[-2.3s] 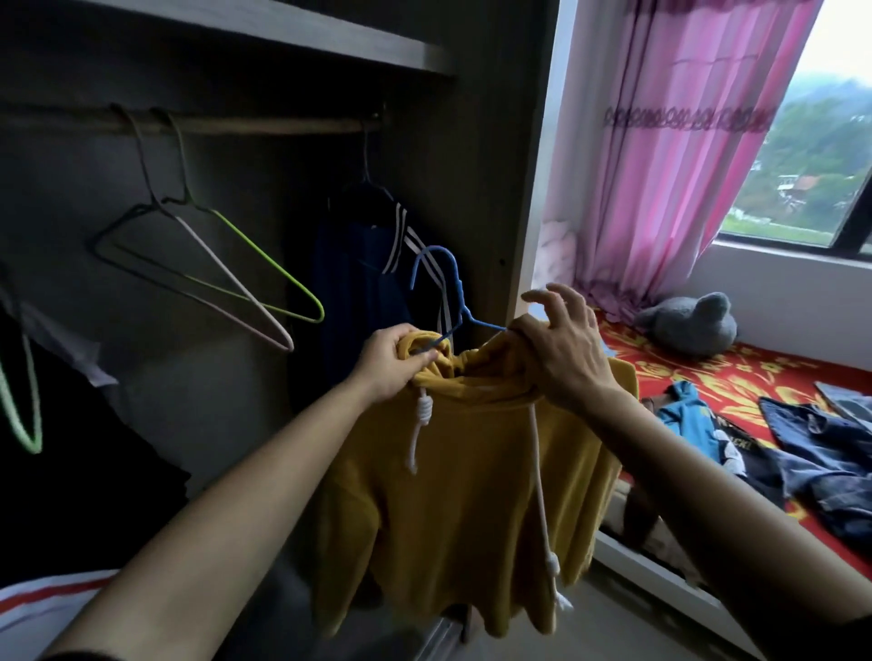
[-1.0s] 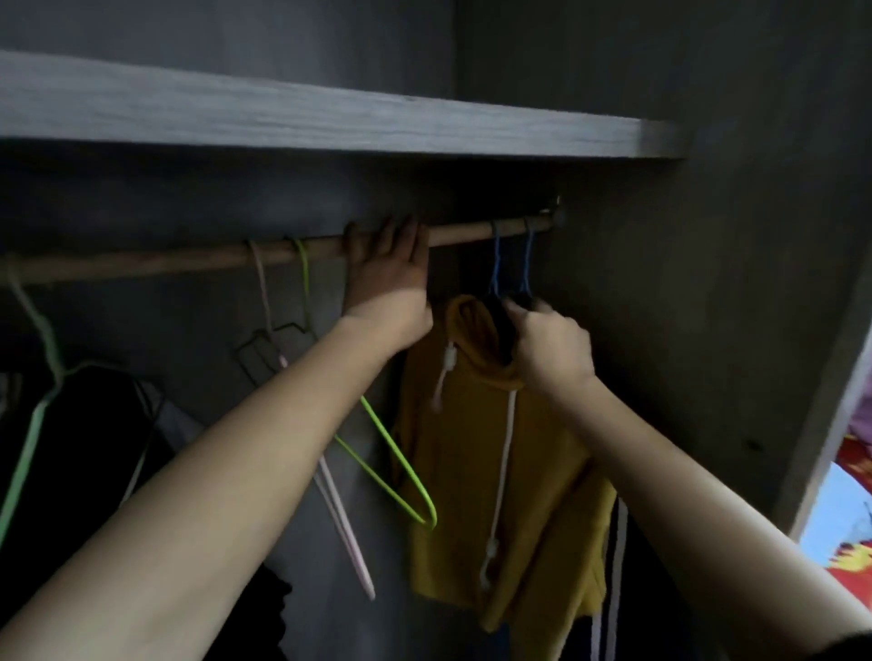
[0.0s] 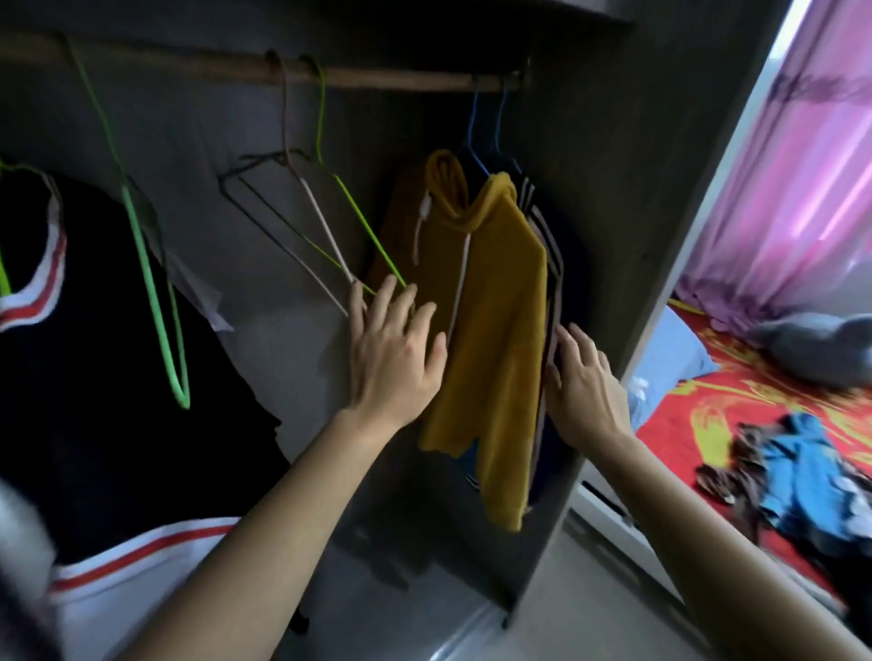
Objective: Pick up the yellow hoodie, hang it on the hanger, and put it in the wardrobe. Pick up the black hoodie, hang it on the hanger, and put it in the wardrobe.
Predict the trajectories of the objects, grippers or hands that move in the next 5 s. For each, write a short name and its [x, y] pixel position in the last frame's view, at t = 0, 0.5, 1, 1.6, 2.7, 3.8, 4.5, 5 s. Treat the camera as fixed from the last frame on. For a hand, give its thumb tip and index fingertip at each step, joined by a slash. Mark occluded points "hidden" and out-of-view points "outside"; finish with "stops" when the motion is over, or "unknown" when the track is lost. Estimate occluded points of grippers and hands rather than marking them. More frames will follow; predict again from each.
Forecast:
black and teal printed hoodie: [811, 484] [811, 484] [811, 484] [811, 484] [811, 484] [828, 512] [863, 452] [857, 374]
left hand: [442, 332]/[427, 306] [616, 435]/[593, 371] outside outside [824, 455]/[814, 439] [784, 453]/[760, 451] [806, 392]/[815, 388] [818, 305]/[818, 296]
right hand: [547, 364]/[561, 322] [717, 477]/[738, 431] outside outside [867, 487]/outside [819, 513]/[813, 518] [846, 427]/[856, 429] [831, 354]/[835, 360]

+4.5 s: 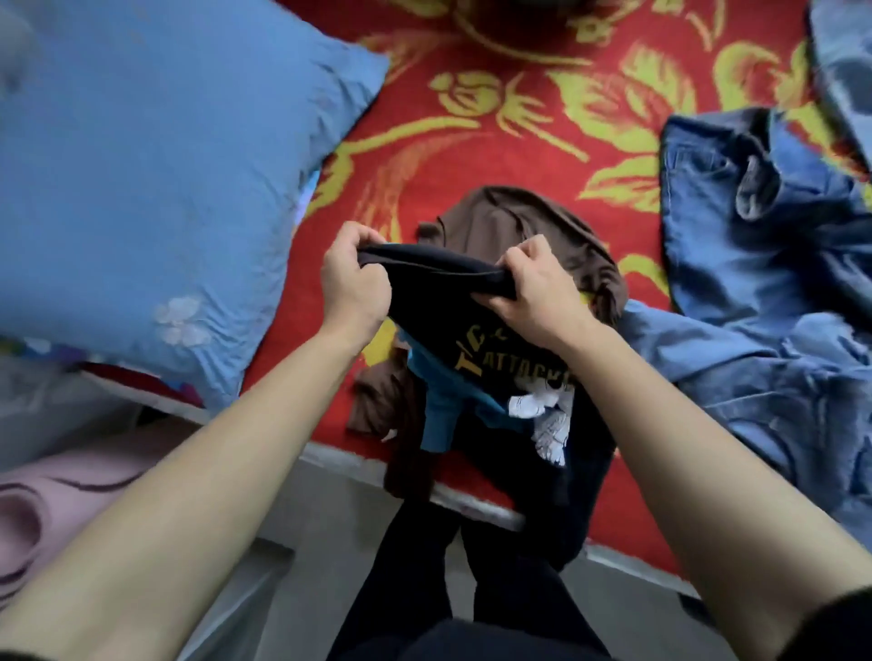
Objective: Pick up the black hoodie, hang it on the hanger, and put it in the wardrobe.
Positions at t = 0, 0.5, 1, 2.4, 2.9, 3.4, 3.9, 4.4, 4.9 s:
black and teal printed hoodie: [497, 368] [220, 536] outside hidden hidden hidden hidden hidden hidden
left hand: [370, 281]/[388, 250] outside unknown
right hand: [479, 297]/[504, 280] [136, 441]/[230, 370] outside unknown

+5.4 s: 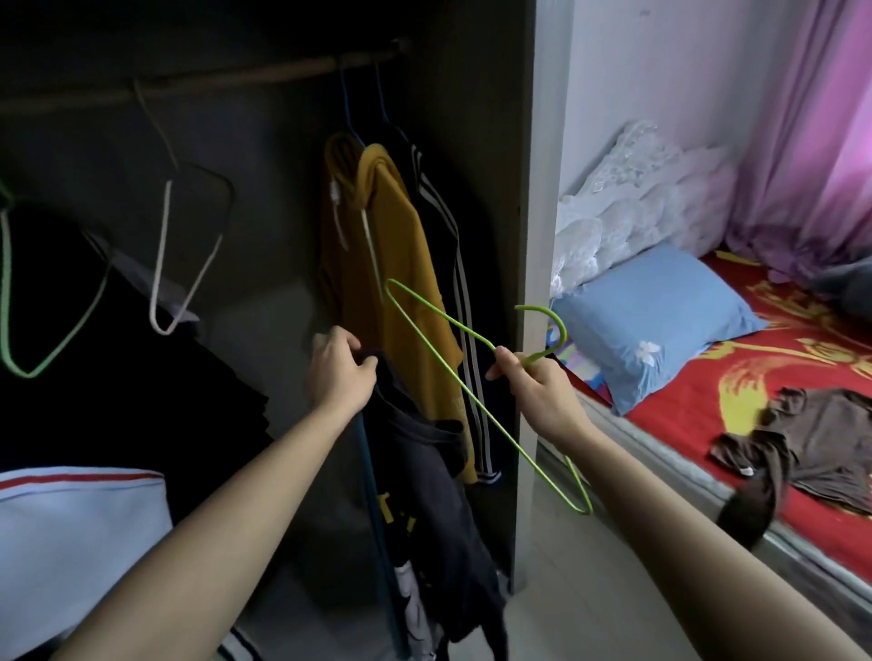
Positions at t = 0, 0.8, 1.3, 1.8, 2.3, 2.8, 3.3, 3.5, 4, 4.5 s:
black and teal printed hoodie: [429, 504] [374, 470] [410, 471] [385, 487] [385, 475] [375, 484] [411, 470] [427, 471] [414, 459] [413, 440]
lime green hanger: [490, 382] [442, 428] [431, 354] [427, 365] [411, 322] [345, 350] [382, 344] [410, 342] [410, 302] [357, 263]
left hand: [371, 355]/[357, 346] [373, 349]/[362, 351] [350, 312]/[347, 325] [423, 320]/[410, 346] [360, 265]/[365, 291] [327, 313]/[317, 335] [387, 315]/[359, 331] [367, 319]/[340, 344] [355, 296]/[338, 327] [289, 312]/[299, 301]
right hand: [504, 343]/[489, 378] [413, 383]/[406, 409] [448, 334]/[441, 349] [433, 360]/[434, 358] [427, 445]/[431, 430] [498, 384]/[512, 381] [437, 352]/[449, 355] [470, 343]/[477, 345] [473, 307]/[485, 314] [407, 257]/[423, 272]

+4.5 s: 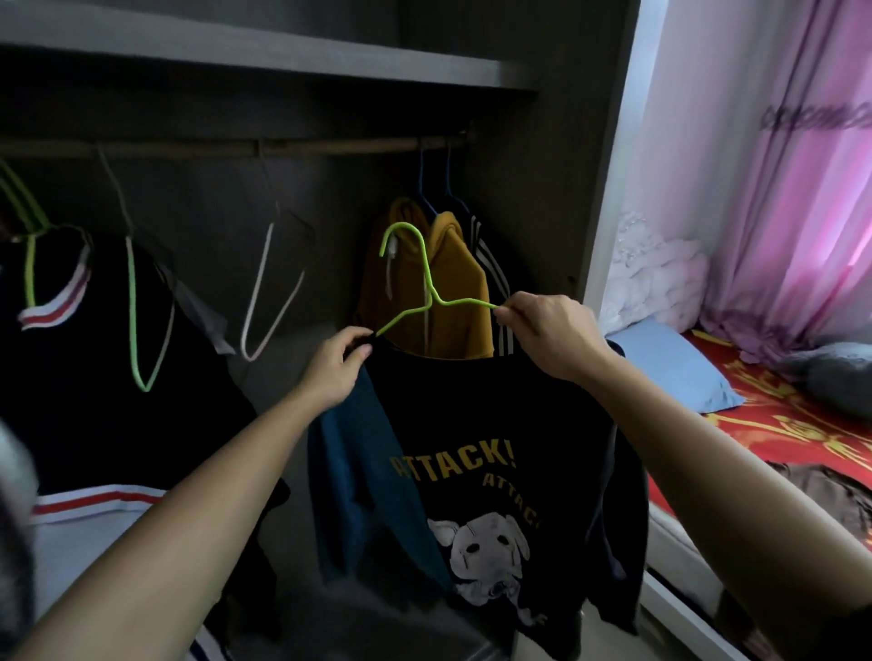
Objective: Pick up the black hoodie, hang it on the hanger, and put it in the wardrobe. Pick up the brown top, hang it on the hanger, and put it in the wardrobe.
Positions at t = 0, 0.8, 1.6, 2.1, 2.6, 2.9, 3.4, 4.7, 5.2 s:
black and teal printed hoodie: [470, 477] [402, 362] [382, 342] [431, 383] stops
lime green hanger: [433, 307] [382, 184] [372, 202] [379, 214] stops
brown top: [824, 493] [824, 493] [824, 493] [824, 493] [824, 493] [824, 493] [824, 493] [806, 514] [813, 537]
left hand: [368, 346]/[374, 336] [314, 192]/[299, 137] [302, 207]/[282, 149] [336, 362]/[330, 328] [529, 388]/[512, 354] [804, 430]/[776, 391] outside [769, 503]/[748, 504] [768, 517]/[762, 517]
right hand: [500, 305]/[506, 319] [427, 187]/[417, 177] [404, 243]/[395, 207] [435, 360]/[433, 311] [625, 426]/[628, 402] outside outside [818, 552]/[811, 535] [792, 494]/[776, 469]

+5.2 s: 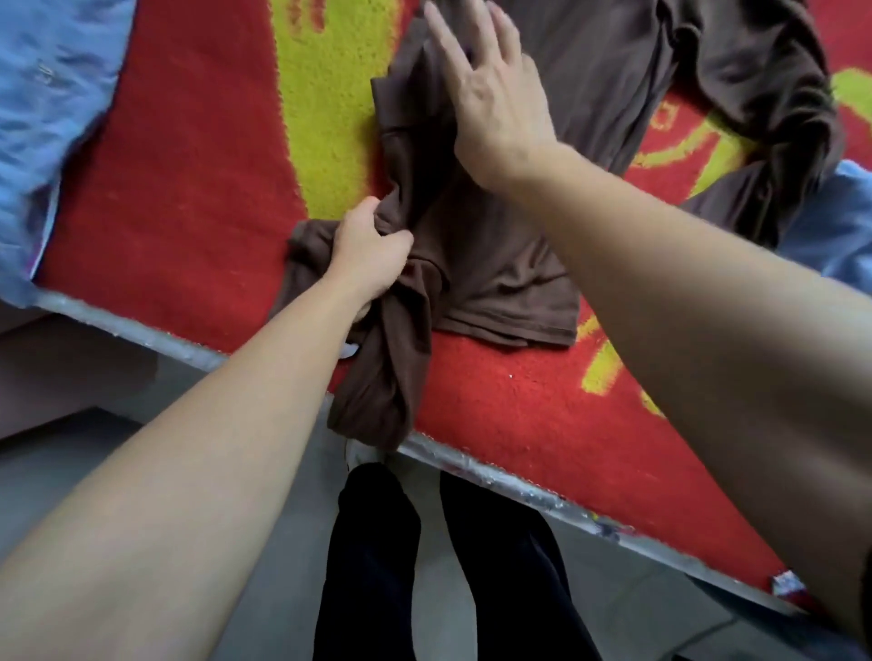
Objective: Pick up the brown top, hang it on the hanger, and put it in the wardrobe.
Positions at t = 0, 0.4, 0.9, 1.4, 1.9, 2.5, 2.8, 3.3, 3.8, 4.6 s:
brown top: [525, 204] [529, 215] [411, 338] hidden hidden hidden hidden hidden hidden hidden
left hand: [412, 238]/[406, 232] [367, 280]/[371, 247] [132, 569]/[116, 516] unknown
right hand: [480, 111]/[444, 7] [509, 202]/[513, 159] [436, 447]/[462, 388] unknown

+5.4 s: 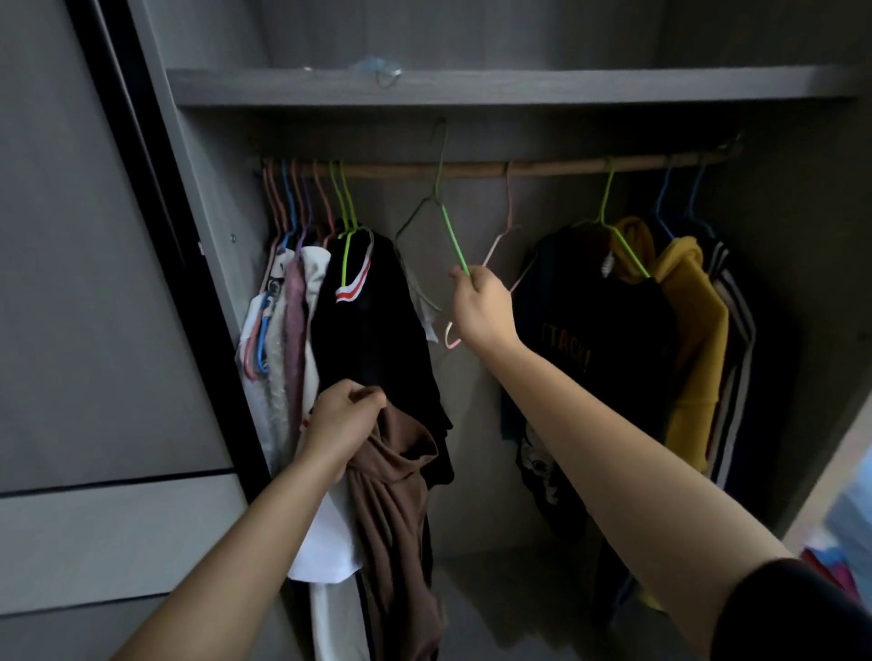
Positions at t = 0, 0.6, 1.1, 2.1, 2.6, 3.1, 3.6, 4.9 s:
brown top: [395, 518] [473, 543] [485, 550] [548, 595] [596, 598] [570, 616] [522, 596] [596, 508]
light green hanger: [443, 245] [519, 337] [520, 347] [665, 551] [706, 526] [738, 583] [718, 585] [729, 522]
left hand: [378, 396]/[378, 404] [454, 357]/[469, 383] [448, 367]/[459, 391] [535, 466]/[548, 440] [487, 497]/[480, 496] [519, 448]/[522, 461] [541, 459]/[545, 464] [599, 397]/[606, 389]
right hand: [459, 267]/[453, 282] [617, 418]/[614, 457] [605, 434]/[615, 472] [574, 508]/[588, 506] [668, 468]/[661, 475] [713, 491]/[691, 494] [685, 501]/[664, 512] [721, 431]/[701, 449]

